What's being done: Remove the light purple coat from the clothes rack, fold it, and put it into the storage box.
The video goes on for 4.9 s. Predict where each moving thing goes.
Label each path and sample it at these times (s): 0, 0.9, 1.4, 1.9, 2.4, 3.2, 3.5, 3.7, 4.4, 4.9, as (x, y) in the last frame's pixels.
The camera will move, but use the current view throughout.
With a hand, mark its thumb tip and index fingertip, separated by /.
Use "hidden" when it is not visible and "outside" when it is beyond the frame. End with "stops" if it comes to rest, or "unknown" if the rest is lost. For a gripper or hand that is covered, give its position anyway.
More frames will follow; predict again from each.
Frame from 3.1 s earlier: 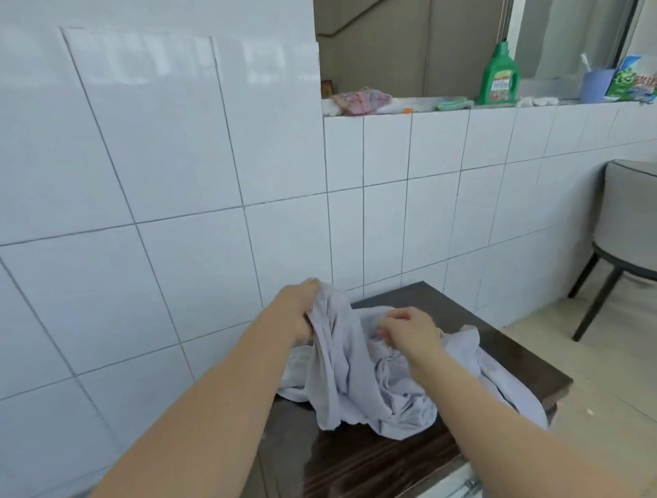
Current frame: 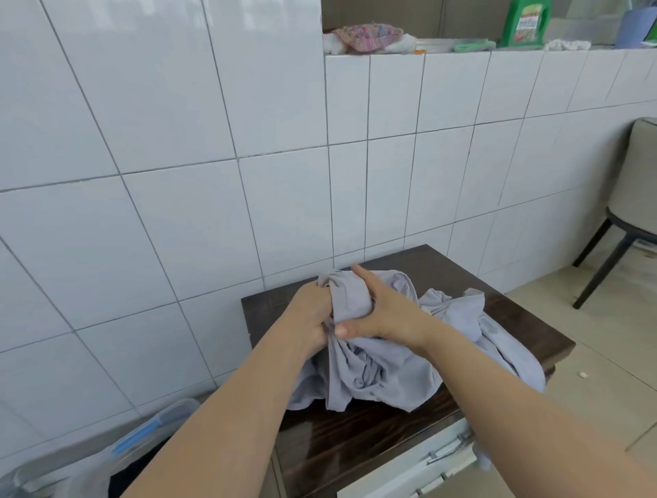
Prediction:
light purple coat: (385, 359) (391, 359) (379, 351) (381, 363) (379, 358) (378, 369) (390, 370) (385, 377) (384, 362) (388, 373)
right hand: (333, 328)/(339, 281) (393, 311)/(398, 317) (395, 341)/(396, 333) (367, 313)/(369, 314) (378, 336)/(362, 329) (386, 344)/(391, 340) (381, 344)/(372, 341) (374, 356)/(379, 357) (403, 335)/(393, 332) (376, 361)/(377, 351)

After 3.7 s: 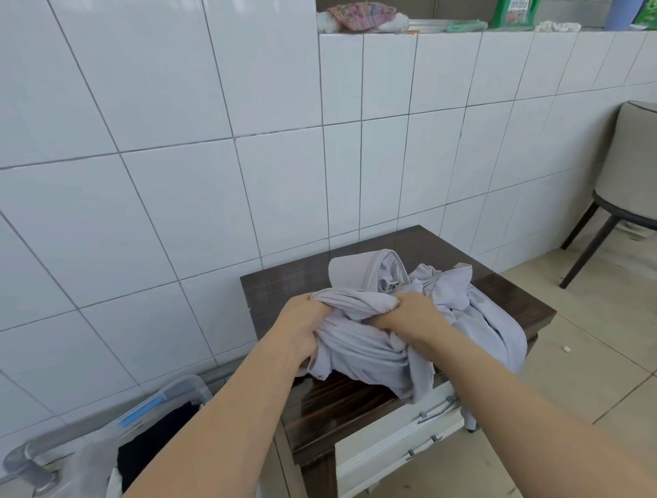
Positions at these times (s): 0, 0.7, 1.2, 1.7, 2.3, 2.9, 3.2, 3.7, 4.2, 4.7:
light purple coat: (378, 339) (377, 326) (381, 335) (382, 335) (388, 323) (429, 310) (425, 315) (390, 309) (380, 305) (395, 292)
left hand: (338, 307)/(338, 308) (354, 299)/(361, 288) (349, 305)/(353, 301) (354, 311)/(360, 304) (370, 276)/(363, 295) (298, 204)/(279, 198) (421, 253)/(418, 248) (373, 266)/(337, 211) (320, 257)/(281, 244) (369, 281)/(369, 276)
right hand: (368, 319)/(373, 321) (394, 302)/(386, 300) (369, 324)/(370, 315) (366, 323)/(357, 317) (375, 269)/(361, 265) (496, 231)/(498, 235) (412, 252)/(405, 228) (427, 259)/(433, 266) (440, 310)/(452, 271) (470, 223)/(469, 232)

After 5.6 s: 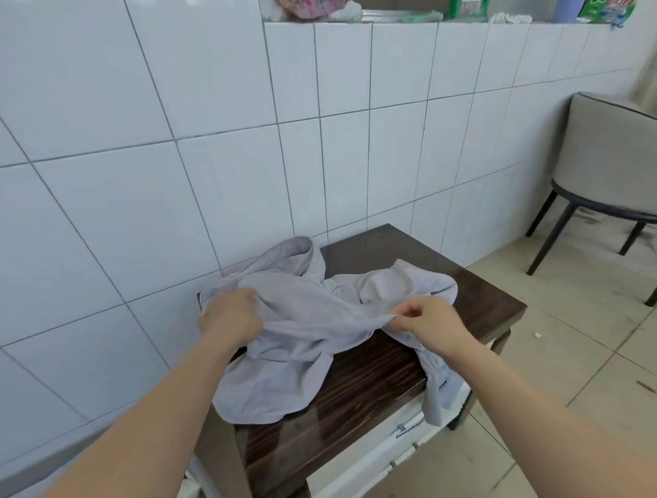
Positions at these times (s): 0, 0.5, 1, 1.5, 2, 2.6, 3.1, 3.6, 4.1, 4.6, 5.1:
light purple coat: (313, 318) (334, 326) (318, 311) (333, 275) (334, 274) (330, 329) (322, 336) (335, 335) (329, 346) (339, 354) (336, 363)
left hand: (242, 313)/(254, 293) (317, 351)/(315, 343) (302, 232)/(298, 250) (216, 172)/(220, 181) (229, 179)/(223, 185) (324, 264)/(326, 270) (313, 264)/(316, 272) (336, 292)/(345, 280) (320, 305)/(310, 310) (345, 313)/(333, 306) (334, 299)/(337, 301)
right hand: (388, 319)/(389, 320) (407, 325)/(402, 300) (361, 246)/(370, 261) (446, 195)/(444, 207) (425, 181)/(418, 191) (335, 289)/(353, 282) (335, 282)/(331, 290) (361, 264)/(352, 273) (358, 300)/(357, 300) (371, 320)/(367, 317) (368, 322)/(368, 330)

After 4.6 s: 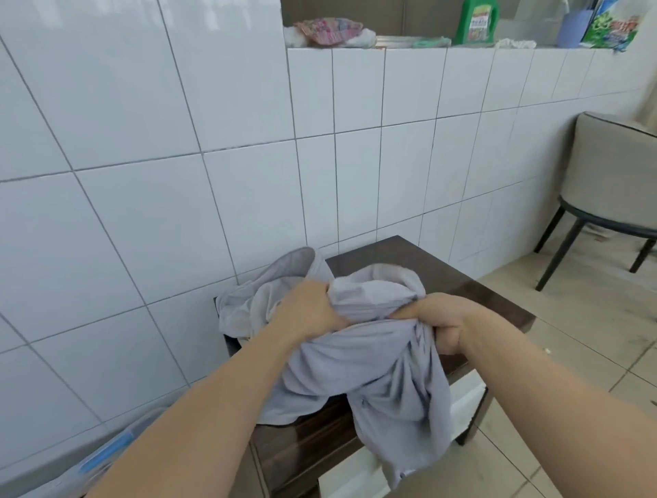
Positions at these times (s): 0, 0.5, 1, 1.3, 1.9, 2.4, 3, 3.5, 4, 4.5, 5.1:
light purple coat: (354, 354) (351, 362) (354, 345) (342, 349) (347, 329) (327, 284) (351, 334) (337, 337) (345, 329) (332, 315) (345, 330)
left hand: (360, 315)/(348, 309) (351, 301)/(353, 303) (329, 291)/(342, 291) (346, 290)/(341, 295) (353, 252)/(360, 252) (329, 251)/(320, 244) (361, 316)/(360, 315) (343, 322)/(344, 321) (355, 331)/(348, 328) (391, 344)/(388, 333) (359, 318)/(374, 319)
right hand: (385, 322)/(381, 320) (382, 325)/(381, 333) (383, 303)/(385, 297) (375, 269)/(376, 252) (363, 268)/(369, 257) (359, 241)/(360, 238) (388, 323)/(376, 307) (373, 322)/(367, 311) (367, 344)/(365, 328) (404, 336)/(400, 330) (385, 343)/(371, 308)

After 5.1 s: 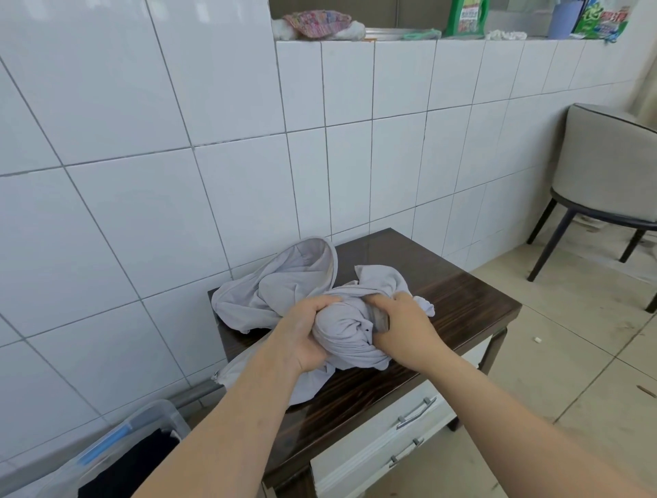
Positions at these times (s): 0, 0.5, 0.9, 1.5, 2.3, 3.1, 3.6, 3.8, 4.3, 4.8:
light purple coat: (334, 318) (338, 322) (337, 312) (322, 334) (310, 334) (328, 323) (355, 328) (344, 322) (329, 284) (335, 295)
left hand: (346, 307)/(361, 308) (361, 308)/(365, 303) (307, 306)/(293, 304) (342, 286)/(334, 286) (266, 297)/(267, 288) (298, 305)/(300, 303) (301, 308)/(296, 310) (284, 256)/(287, 260) (204, 169)/(212, 178) (206, 162)/(209, 180)
right hand: (372, 331)/(360, 298) (367, 294)/(375, 306) (515, 223)/(519, 217) (358, 313)/(360, 255) (327, 351)/(321, 312) (344, 267)/(340, 265) (396, 323)/(418, 328) (366, 291)/(371, 317) (427, 198)/(416, 203) (444, 184)/(443, 207)

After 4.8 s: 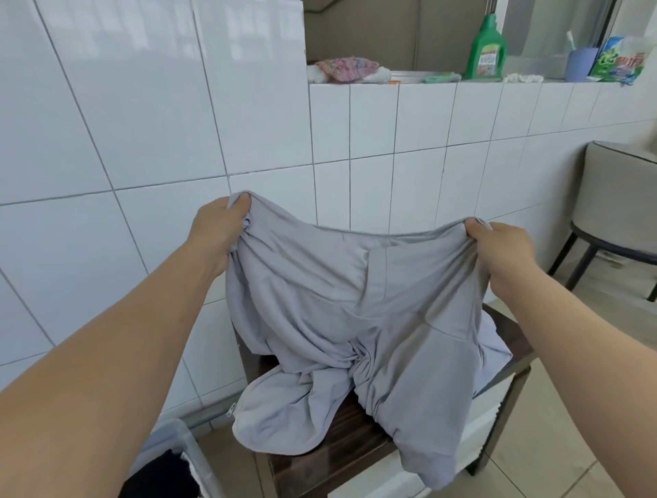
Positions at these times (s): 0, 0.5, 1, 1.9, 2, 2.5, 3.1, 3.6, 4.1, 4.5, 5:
light purple coat: (359, 323) (361, 352) (331, 328) (306, 356) (308, 357) (322, 362) (358, 269) (360, 207) (388, 215) (349, 290) (365, 313)
left hand: (245, 192)/(247, 209) (362, 241)/(364, 236) (289, 162)/(299, 157) (296, 221)/(298, 221) (291, 235)/(296, 228) (294, 261)/(293, 276) (234, 130)/(243, 138) outside unknown
right hand: (468, 220)/(467, 242) (365, 220)/(351, 227) (354, 284)/(381, 273) (315, 338)/(311, 343) (316, 336)/(313, 341) (346, 285)/(339, 293) (476, 165)/(459, 152) (536, 34)/(527, 27) (451, 80)/(448, 92) (357, 238)/(353, 213) (487, 342)/(497, 324)

